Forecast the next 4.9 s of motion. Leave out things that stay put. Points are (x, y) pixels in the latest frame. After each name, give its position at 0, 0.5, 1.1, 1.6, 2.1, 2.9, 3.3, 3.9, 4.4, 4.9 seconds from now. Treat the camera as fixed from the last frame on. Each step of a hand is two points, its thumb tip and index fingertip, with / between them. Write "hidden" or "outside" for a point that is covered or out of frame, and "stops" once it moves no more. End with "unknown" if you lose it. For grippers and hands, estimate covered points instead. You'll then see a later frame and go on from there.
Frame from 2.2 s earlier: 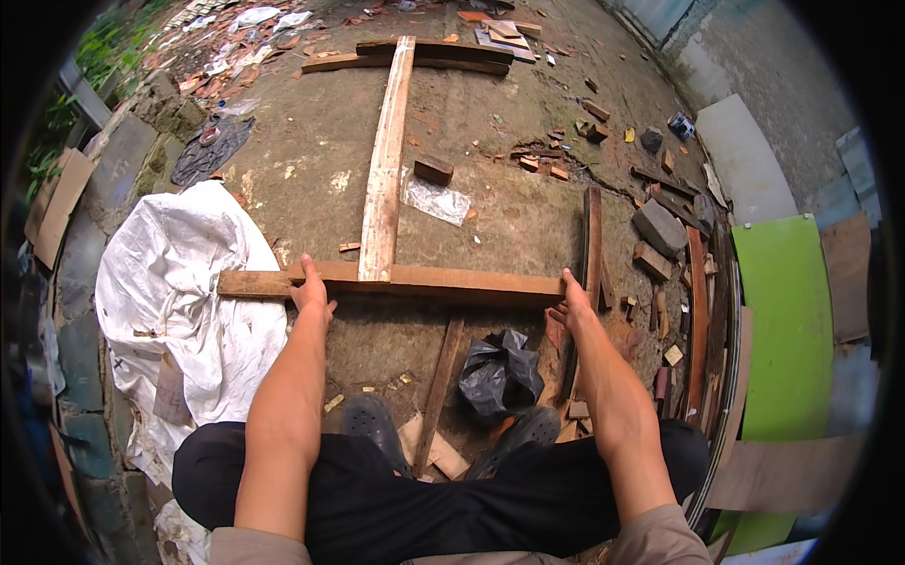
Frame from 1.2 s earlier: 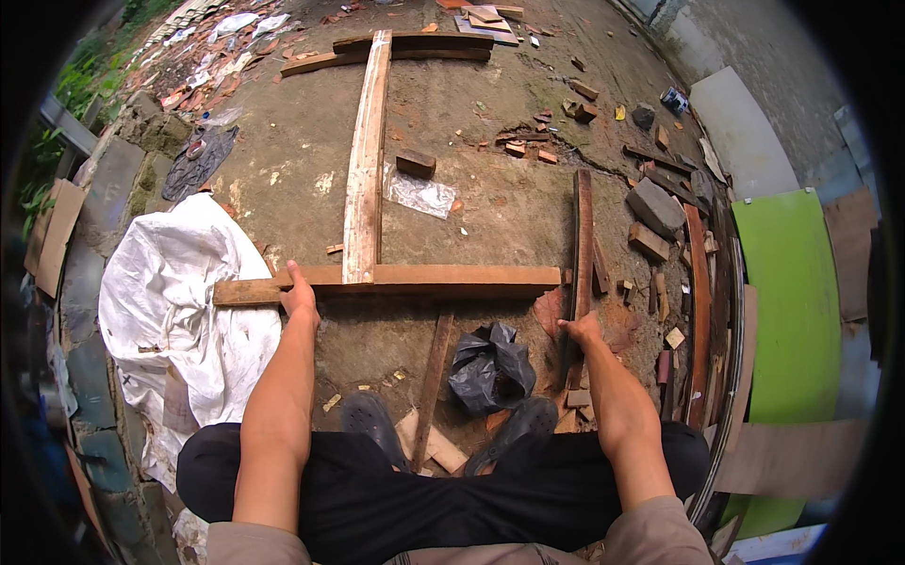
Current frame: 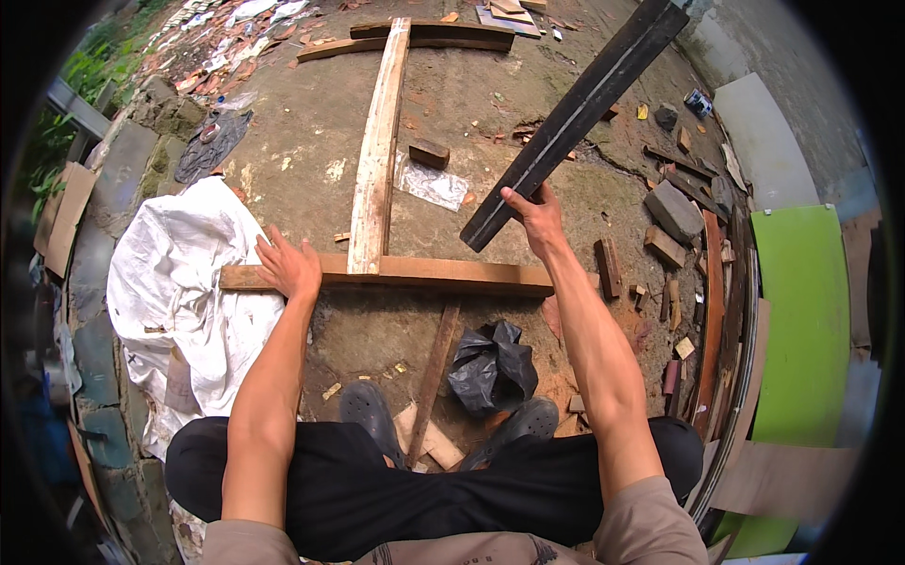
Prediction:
dark wooden beam with a white stripe: (573, 120) (525, 127) (567, 148) (607, 213) (608, 257) (610, 259) (607, 255) (599, 249) (594, 238) (594, 234)
left hand: (303, 243)/(272, 228) (458, 296)/(448, 257) (469, 294)/(456, 276) (466, 298)/(456, 289) (464, 305)/(456, 298) (463, 304)/(457, 298) (466, 304)/(456, 295) stops
right hand: (503, 190)/(514, 176) (483, 243)/(482, 218) (491, 244)/(493, 237) (510, 266)/(509, 258) (495, 273)/(503, 255) (494, 275)/(504, 258) (491, 282)/(498, 259) (493, 277)/(496, 257) stops

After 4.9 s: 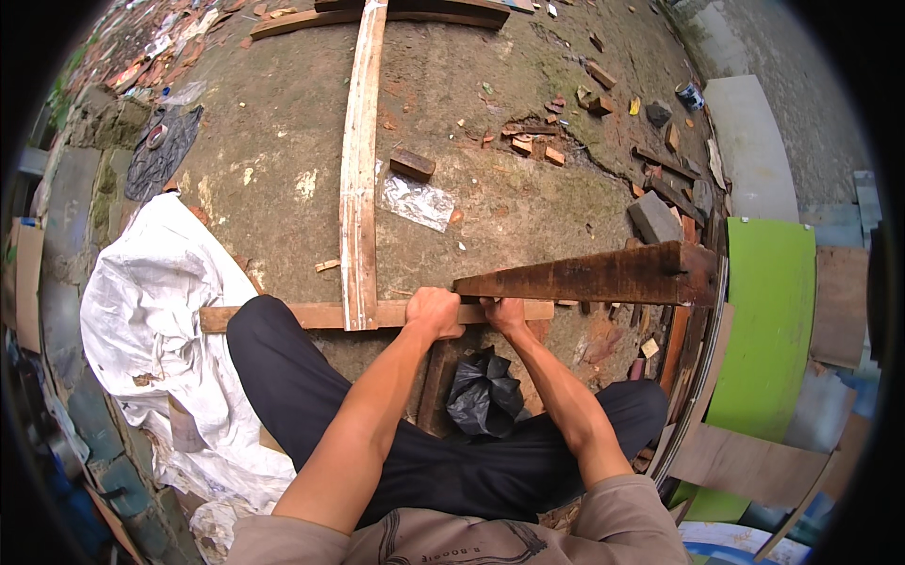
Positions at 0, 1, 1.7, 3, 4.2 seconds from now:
dark wooden beam with a white stripe: (587, 278) (586, 268) (581, 257) (580, 246) (565, 251)
left hand: (455, 327)/(444, 314) (452, 326)/(443, 313) (456, 328)/(447, 307) (461, 327)/(448, 293) (459, 323)/(456, 274)
right hand: (477, 296)/(483, 283) (474, 299)/(481, 286) (476, 300)/(480, 288) (483, 297)/(482, 285) (540, 279)/(538, 263)

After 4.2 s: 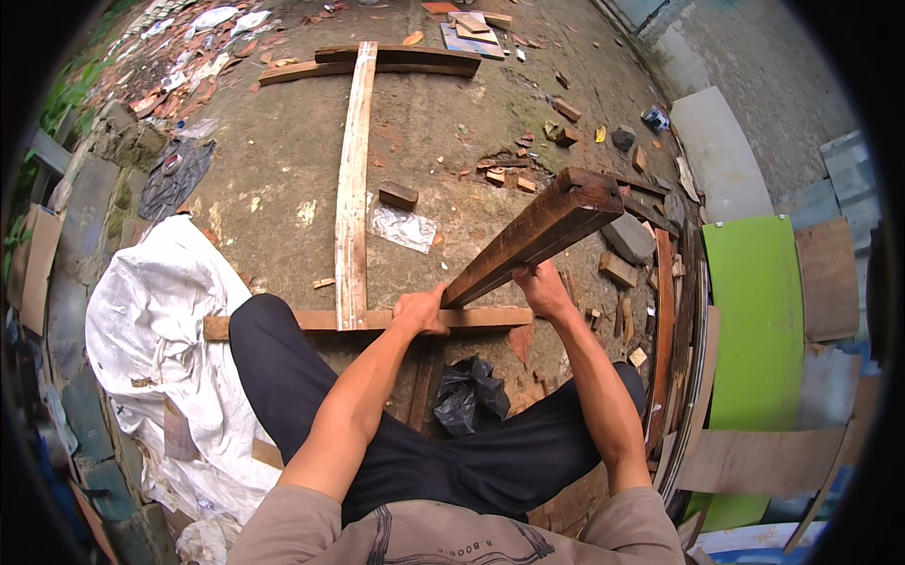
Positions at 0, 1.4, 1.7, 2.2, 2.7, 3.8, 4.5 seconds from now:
dark wooden beam with a white stripe: (526, 243) (511, 232) (508, 233) (523, 226) (549, 221) (536, 231) (505, 261)
left hand: (444, 334)/(439, 290) (443, 332)/(424, 313) (440, 331)/(421, 311) (440, 331)/(426, 305) (443, 333)/(427, 297) (439, 238)/(448, 228) (412, 273)/(428, 259)
right hand: (504, 265)/(505, 260) (495, 258)/(495, 249) (492, 265)/(491, 242) (528, 243)/(521, 221) (576, 210)/(561, 212) (633, 239)/(598, 228) (621, 243)/(579, 240)

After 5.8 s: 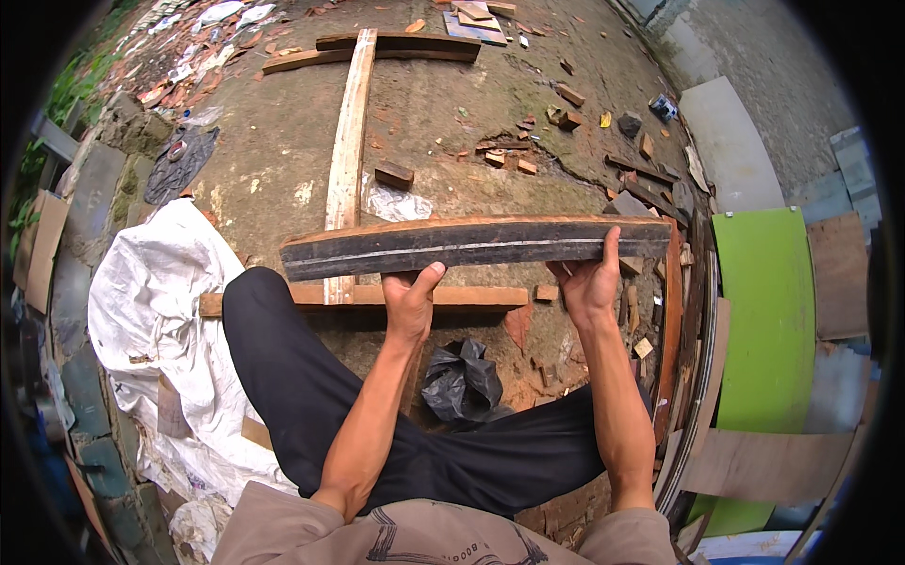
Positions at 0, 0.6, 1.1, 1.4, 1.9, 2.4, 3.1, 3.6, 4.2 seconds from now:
dark wooden beam with a white stripe: (478, 243) (475, 240) (461, 243) (463, 238) (487, 235) (472, 248) (467, 246) (553, 307) (583, 353)
left hand: (440, 266)/(421, 238) (428, 260)/(416, 237) (438, 265)/(416, 235) (413, 254)/(409, 237) (372, 248)/(383, 235) (367, 250)/(381, 235) (377, 232)/(393, 220) (510, 246)/(527, 250) (554, 308)/(567, 318)
right hand: (621, 228)/(577, 223) (619, 230)/(574, 225) (609, 238)/(565, 236) (601, 239)/(562, 234) (572, 255)/(546, 247) (536, 271)/(544, 295) (578, 291)/(602, 247) (605, 428)/(634, 405) (640, 470)/(665, 453)

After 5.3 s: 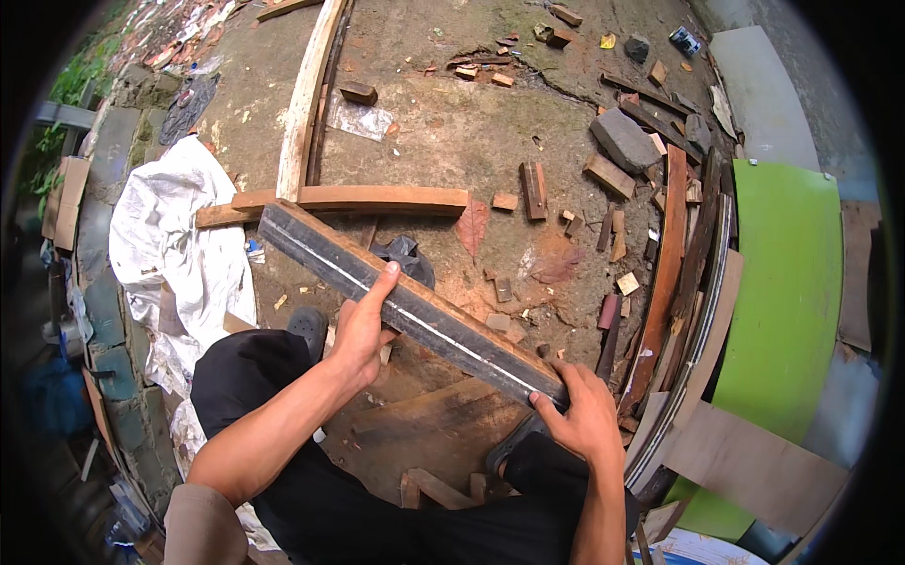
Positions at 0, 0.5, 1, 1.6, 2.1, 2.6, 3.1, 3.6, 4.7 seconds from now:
dark wooden beam with a white stripe: (410, 307) (401, 401) (413, 432) (440, 440) (452, 466) (495, 466) (547, 437) (529, 428) (559, 401)
left hand: (391, 269)/(398, 285) (373, 383)/(379, 373) (372, 414)/(382, 398) (402, 411)/(419, 403) (411, 440)/(411, 423) (412, 434)/(402, 408) (446, 439)/(421, 422) (431, 433)/(414, 403) (400, 417)/(441, 397)
right hand: (537, 400)/(556, 367) (533, 430)/(545, 395) (535, 445)/(546, 410) (533, 482)/(562, 454) (537, 511)/(562, 471) (566, 479)/(586, 457) (595, 466)/(618, 445) (584, 476)/(614, 447) (601, 463)/(635, 435)

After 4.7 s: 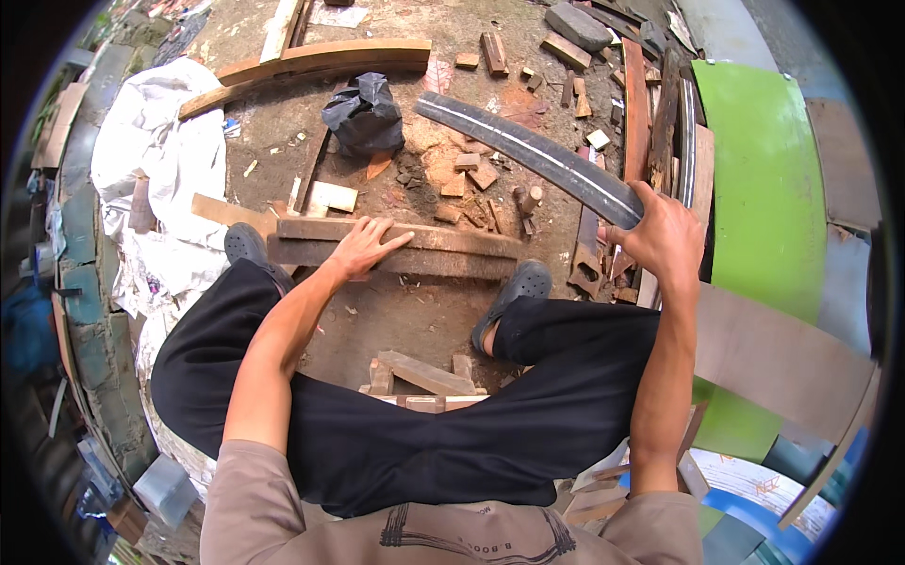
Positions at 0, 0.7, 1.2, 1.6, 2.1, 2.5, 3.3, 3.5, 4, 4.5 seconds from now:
dark wooden beam with a white stripe: (537, 153) (561, 148) (564, 136) (530, 146) (507, 137) (487, 151) (370, 227) (325, 259) (363, 290) (408, 220)
brown grooved timber piece: (396, 249) (426, 218) (446, 219) (447, 219) (432, 198) (426, 199) (517, 428) stops
left hand: (366, 270)/(411, 233) (423, 222)/(453, 247) (441, 215)/(414, 183) (479, 269)/(420, 235) (459, 256)/(414, 208) (440, 258)/(411, 214) (438, 270)/(456, 230) (415, 286)/(449, 214) (421, 315)/(463, 268) (473, 253)/(512, 199)
right hand: (608, 236)/(637, 195) (620, 247)/(656, 205) (620, 238)/(657, 201) (605, 245)/(642, 196) (596, 236)/(632, 186) (591, 240)/(622, 186) (519, 275)/(549, 153) (502, 306)/(513, 182) (519, 323)/(516, 228) (546, 279)/(558, 203)

